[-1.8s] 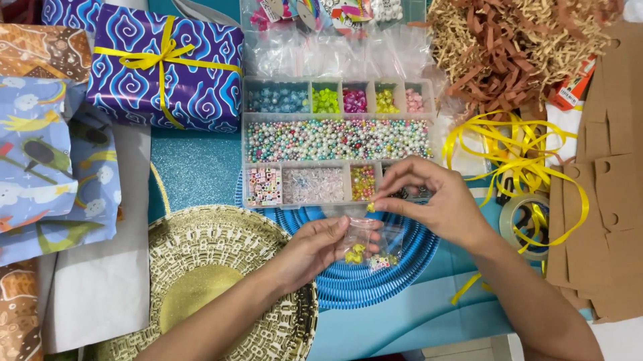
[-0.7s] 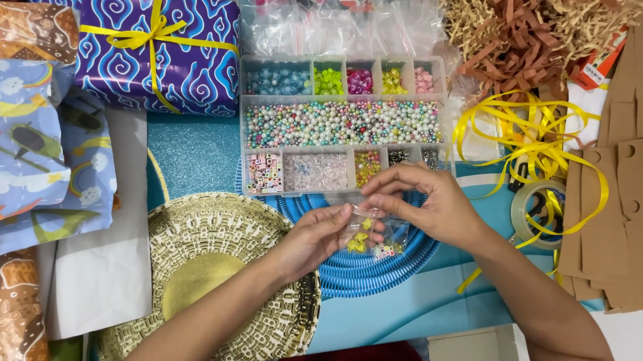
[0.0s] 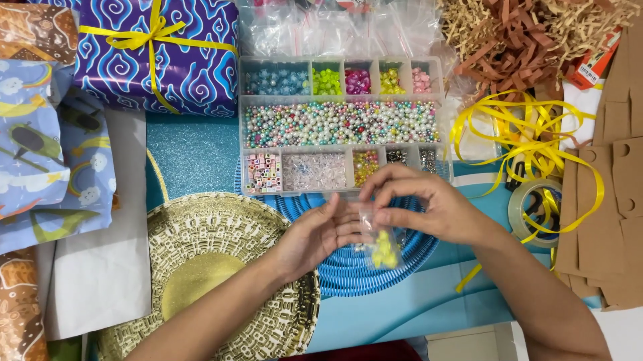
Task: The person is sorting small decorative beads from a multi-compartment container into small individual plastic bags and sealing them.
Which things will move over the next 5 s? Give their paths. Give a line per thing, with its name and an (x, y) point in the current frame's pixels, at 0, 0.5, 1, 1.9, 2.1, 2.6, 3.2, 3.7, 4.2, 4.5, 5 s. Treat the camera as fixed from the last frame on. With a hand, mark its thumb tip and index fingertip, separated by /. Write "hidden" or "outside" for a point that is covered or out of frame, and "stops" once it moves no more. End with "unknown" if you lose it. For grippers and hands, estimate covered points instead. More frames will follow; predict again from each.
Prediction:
small clear bag of yellow beads: (382, 241) (358, 231) (361, 231) (362, 232) stops
yellow bead: hidden hidden hidden hidden hidden hidden (409, 164) (391, 186) (373, 208) (370, 209) (366, 213)
left hand: (336, 193)/(375, 208) (344, 206)/(367, 218) (351, 211)/(378, 211) (357, 214)/(382, 211) stops
right hand: (373, 217)/(373, 220) (362, 221)/(368, 215) (417, 111)/(404, 98) (394, 97)/(387, 90) (396, 96)/(388, 87) (372, 132)/(376, 119) (416, 167)/(402, 159) (399, 182)/(384, 177) (381, 207)/(375, 201) stops

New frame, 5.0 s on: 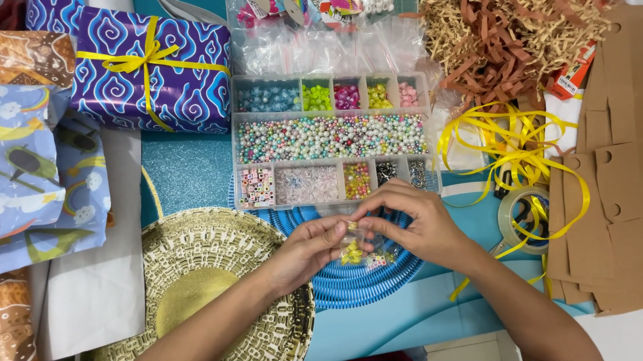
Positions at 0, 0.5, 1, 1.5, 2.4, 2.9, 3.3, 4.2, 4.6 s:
small clear bag of yellow beads: (353, 245) (351, 234) (359, 248) (384, 240) (366, 238) (358, 230) (357, 226) (364, 230) (362, 234)
left hand: (346, 228)/(369, 220) (327, 214)/(360, 217) (342, 229)/(379, 233) (341, 228)/(378, 237) (364, 253)/(361, 244) (351, 239)/(352, 236) (357, 246)/(353, 230) (354, 241)/(352, 233) (353, 240)/(356, 231)
right hand: (363, 222)/(356, 216) (363, 229)/(364, 224) (370, 237)/(371, 230) (387, 227)/(379, 220) (376, 226)/(366, 214) (366, 250)/(355, 207) (366, 246)/(355, 209) (362, 252)/(352, 205) (362, 250)/(352, 207)

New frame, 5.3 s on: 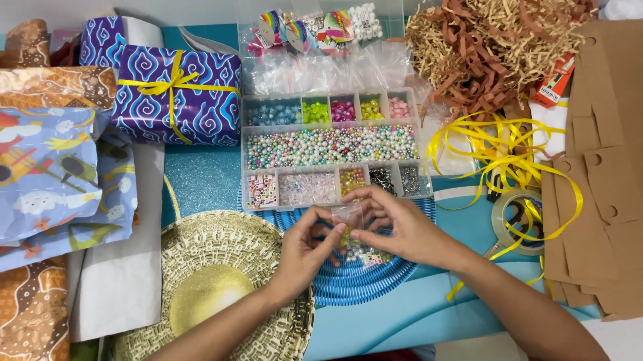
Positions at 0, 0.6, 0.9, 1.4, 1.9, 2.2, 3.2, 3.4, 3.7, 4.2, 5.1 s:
small clear bag of yellow beads: (347, 223) (346, 224) (347, 224) (349, 226) (349, 227) (349, 225) (348, 227) (346, 230) (348, 234) (327, 234) (360, 243)
left hand: (343, 230)/(341, 228) (341, 230)/(338, 226) (341, 230)/(338, 227) (341, 229)/(340, 225) (343, 229)/(341, 225) (343, 230)/(342, 225) (347, 232)/(341, 226) (344, 233)/(340, 226) (342, 229)/(341, 229) (330, 234)/(333, 224) (356, 244)/(355, 239)
right hand: (351, 237)/(341, 203) (352, 237)/(340, 199) (352, 237)/(339, 200) (354, 232)/(343, 196) (354, 227)/(343, 201) (354, 225)/(343, 200) (353, 227)/(346, 202) (357, 223)/(351, 198) (356, 232)/(347, 204) (375, 245)/(366, 225) (395, 262)/(387, 258)

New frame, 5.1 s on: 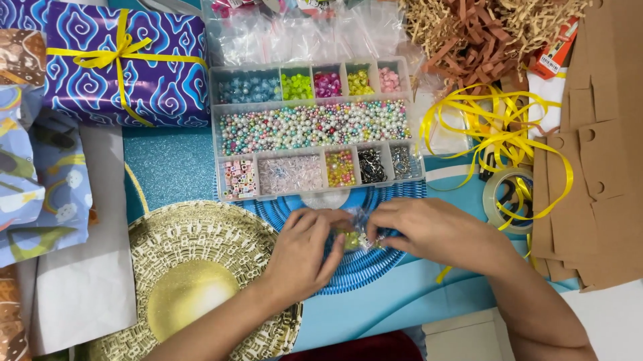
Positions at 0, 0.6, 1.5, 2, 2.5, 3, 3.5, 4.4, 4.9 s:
small clear zip bag: hidden hidden (361, 73) (335, 223) (337, 237) (342, 229) (339, 229) (335, 235) (328, 229)
left hand: (345, 235)/(343, 229) (331, 235)/(331, 213) (345, 256)/(313, 216) (352, 263)/(319, 196) (355, 267)/(339, 217) (346, 244)/(343, 214) (343, 237)/(337, 214) (331, 240)/(348, 215) (325, 232)/(344, 211)
right hand: (385, 249)/(377, 245) (368, 160)/(365, 154) (369, 56)/(364, 65) (351, 218)/(355, 213) (345, 232)/(347, 218) (341, 266)/(337, 232) (335, 281)/(338, 227) (373, 174)/(374, 169) (381, 164)/(372, 151)

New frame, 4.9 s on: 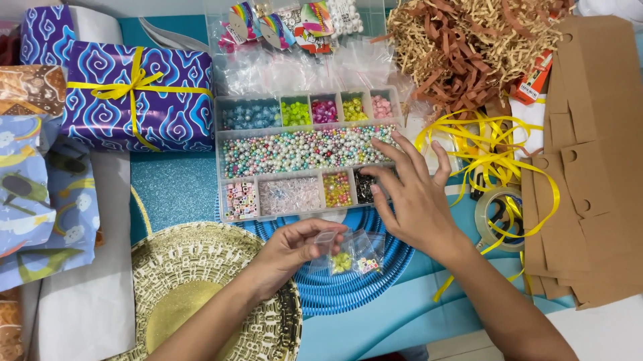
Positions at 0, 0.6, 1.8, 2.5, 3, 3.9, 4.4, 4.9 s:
right hand: (374, 185)/(365, 172) (364, 201)/(365, 202) (382, 185)/(377, 189) (368, 198)/(367, 196) (376, 194)/(375, 192) (384, 184)/(382, 182) (392, 181)/(389, 178) (382, 184)/(376, 175)

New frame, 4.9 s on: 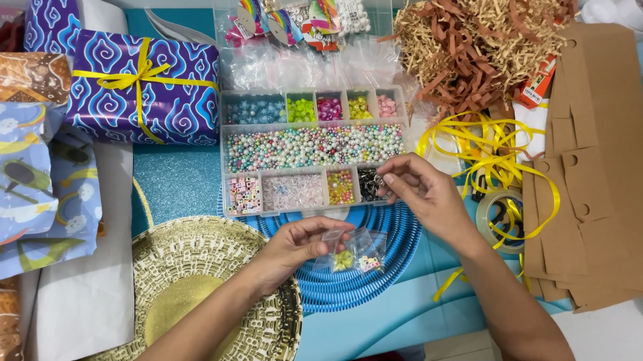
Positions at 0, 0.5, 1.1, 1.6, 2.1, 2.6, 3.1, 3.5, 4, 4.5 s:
small clear zip bag: (329, 247) (329, 246) (328, 247) (328, 249) (339, 255) (341, 250) (381, 232) (367, 251) stops
metal clasp: (380, 180) (377, 177) (381, 177) (381, 182) (342, 245) hidden hidden hidden hidden hidden
left hand: (331, 246)/(349, 227) (331, 247)/(348, 227) (332, 245)/(348, 225) (335, 249)/(348, 230) (341, 268)/(348, 240) (340, 260)/(349, 238) (311, 216)/(339, 224) (328, 235)/(335, 235) (326, 232)/(332, 231) (338, 259)/(349, 230)
right hand: (387, 182)/(381, 173) (389, 177)/(381, 165) (389, 180)/(387, 168) (390, 181)/(386, 176) (347, 243)/(347, 236) (340, 244)/(338, 238) (392, 216)/(388, 210) (372, 244)/(369, 233) (368, 236)/(369, 227) (372, 274)/(365, 255)

